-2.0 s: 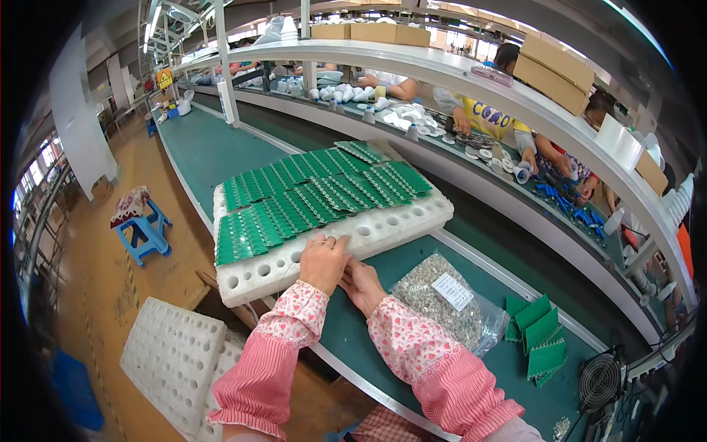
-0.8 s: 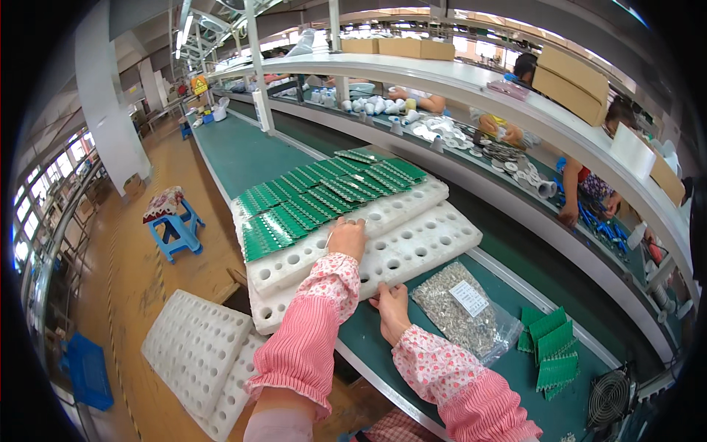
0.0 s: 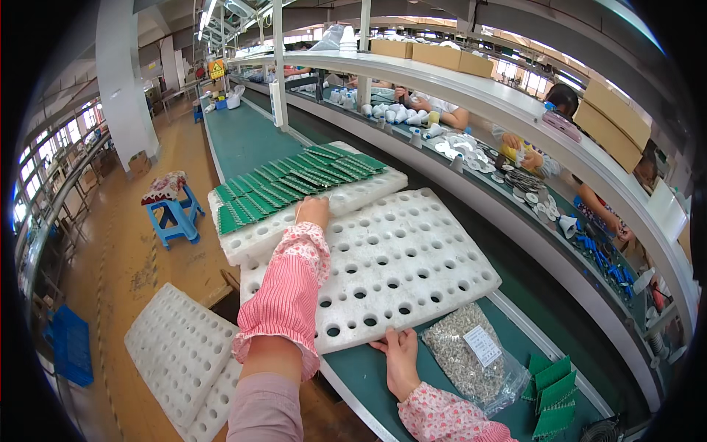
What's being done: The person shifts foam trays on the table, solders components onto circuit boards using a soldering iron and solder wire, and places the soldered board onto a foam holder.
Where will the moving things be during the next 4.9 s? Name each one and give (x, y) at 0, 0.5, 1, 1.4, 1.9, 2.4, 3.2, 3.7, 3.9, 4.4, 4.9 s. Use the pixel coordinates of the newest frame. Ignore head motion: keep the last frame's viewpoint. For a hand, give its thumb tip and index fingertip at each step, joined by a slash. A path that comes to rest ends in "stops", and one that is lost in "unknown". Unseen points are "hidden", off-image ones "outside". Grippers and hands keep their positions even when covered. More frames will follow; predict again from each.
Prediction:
white foam tray loaded with green circuit boards: (304, 196) (284, 180) (271, 179) (274, 173) stops
green circuit board panel: (555, 420) (555, 420) (555, 420) (555, 420) (555, 420) (555, 420) (557, 410) outside outside outside outside
thin silver solder wire: (299, 210) (273, 196) hidden hidden hidden hidden (539, 390) outside outside outside (485, 439)
left hand: (329, 215)/(323, 204) (300, 200)/(296, 193) (286, 197)/(282, 189) (301, 194)/(294, 198) (338, 251)/(339, 242) outside (544, 418)/(559, 394) outside outside outside outside
right hand: (389, 326)/(393, 325) (387, 334)/(393, 329) (379, 344)/(391, 328) (378, 327)/(382, 316) (408, 407)/(412, 391) outside unknown

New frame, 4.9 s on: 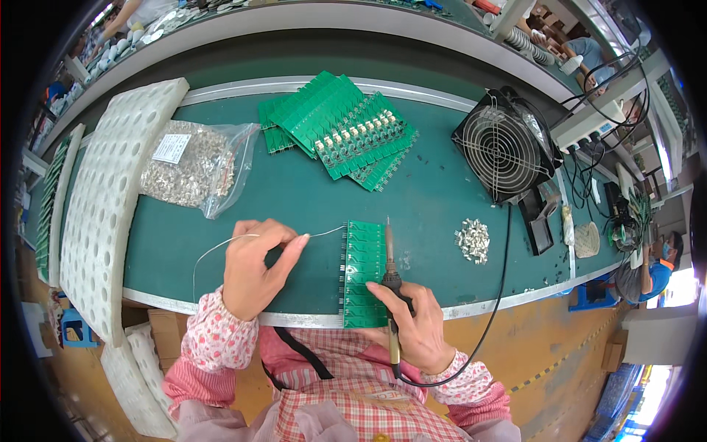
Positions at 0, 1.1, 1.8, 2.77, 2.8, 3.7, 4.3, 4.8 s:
soldering iron: (392, 301) (441, 264) (435, 264) (436, 267) (436, 267) (441, 271) (433, 275) (435, 277)
thin silver solder wire: (249, 235) (266, 212) (265, 216) (268, 219) (268, 219) (268, 240) stops
left hand: (296, 240)/(291, 247) (331, 238)/(310, 243) (334, 239)/(318, 245) (338, 237)/(323, 242) (338, 237)/(324, 242) (334, 250)/(325, 257) stops
right hand: (366, 330)/(372, 287) (424, 252)/(436, 247) (418, 255)/(429, 248) (417, 257)/(428, 250) (417, 257)/(428, 250) (426, 260)/(436, 257) (413, 265)/(424, 258) (412, 269)/(424, 261)

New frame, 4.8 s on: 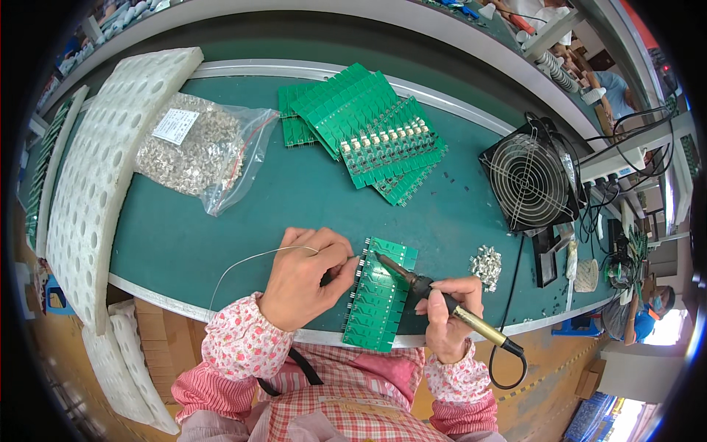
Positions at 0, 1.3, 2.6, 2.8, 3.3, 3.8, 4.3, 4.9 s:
soldering iron: (444, 301) (444, 308) (440, 307) (440, 306) (455, 310) (441, 313) stops
thin silver solder wire: (276, 250) (275, 258) (278, 259) (277, 258) (271, 266) stops
left hand: (349, 263)/(335, 274) (345, 270)/(335, 278) (352, 270)/(344, 273) (352, 268)/(345, 272) (343, 277)/(334, 280) (346, 281)/(335, 286) (349, 279)/(340, 281) (352, 278)/(344, 280)
right hand: (425, 293)/(438, 286) (428, 299)/(440, 292) (423, 299)/(434, 290) (423, 298)/(435, 290) (442, 300)/(452, 294) (426, 305)/(436, 299) stops

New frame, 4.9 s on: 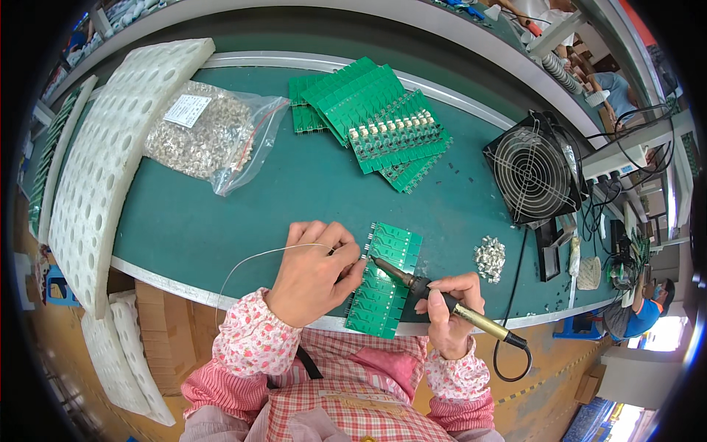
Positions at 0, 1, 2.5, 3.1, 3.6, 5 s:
soldering iron: (444, 299) (420, 329) (440, 311) (440, 308) (440, 310) (440, 316)
thin silver solder wire: (281, 249) (305, 311) (266, 273) stops
left hand: (357, 264)/(349, 266) (369, 337)/(360, 332) (339, 282)/(324, 293) (343, 280)/(330, 290) (345, 277)/(330, 288) (338, 288)/(328, 294)
right hand: (427, 291)/(437, 284) (402, 336)/(399, 323) (432, 303)/(436, 297) (434, 300)/(436, 295) (432, 301)/(435, 295) (432, 308)/(434, 303)

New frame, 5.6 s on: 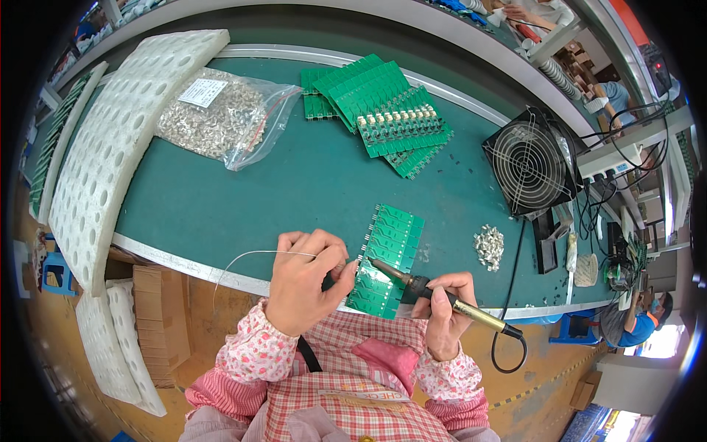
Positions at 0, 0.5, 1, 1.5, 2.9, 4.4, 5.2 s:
thin silver solder wire: (274, 252) (273, 252) (269, 259) (271, 258) (273, 258) (256, 244) (261, 244)
left hand: (349, 266)/(335, 272) (347, 265)/(337, 268) (339, 272)/(331, 276) (344, 275)/(332, 279) (347, 272)/(341, 274) (323, 267)/(317, 266) unknown
right hand: (435, 287)/(435, 283) (433, 289)/(435, 285) (450, 294)/(448, 291) (435, 297)/(436, 292) (433, 296)/(433, 291) (450, 293)/(447, 285) (422, 296)/(426, 293)

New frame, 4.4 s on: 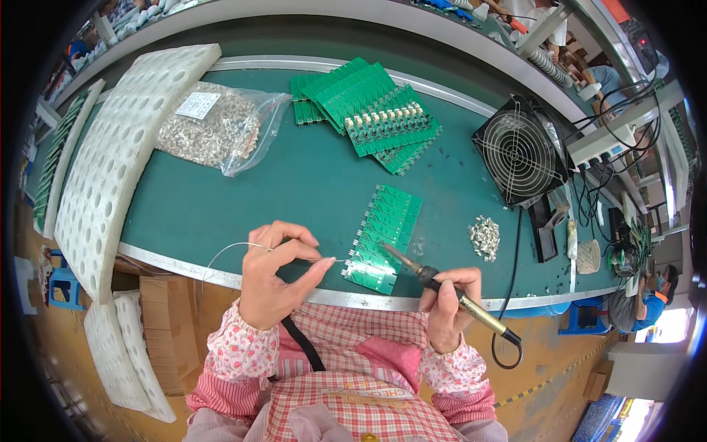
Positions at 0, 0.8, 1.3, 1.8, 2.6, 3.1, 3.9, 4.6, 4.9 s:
soldering iron: (449, 291) (431, 297) (437, 296) (432, 296) (436, 302) (432, 303) (432, 302) (430, 303) (442, 304)
right hand: (445, 283)/(443, 276) (418, 288)/(423, 285) (426, 288)/(427, 283) (417, 289)/(419, 282) (428, 298)/(428, 292) (418, 295)/(419, 292) (417, 296)/(418, 292) (415, 297)/(417, 293) (438, 298)/(437, 294)

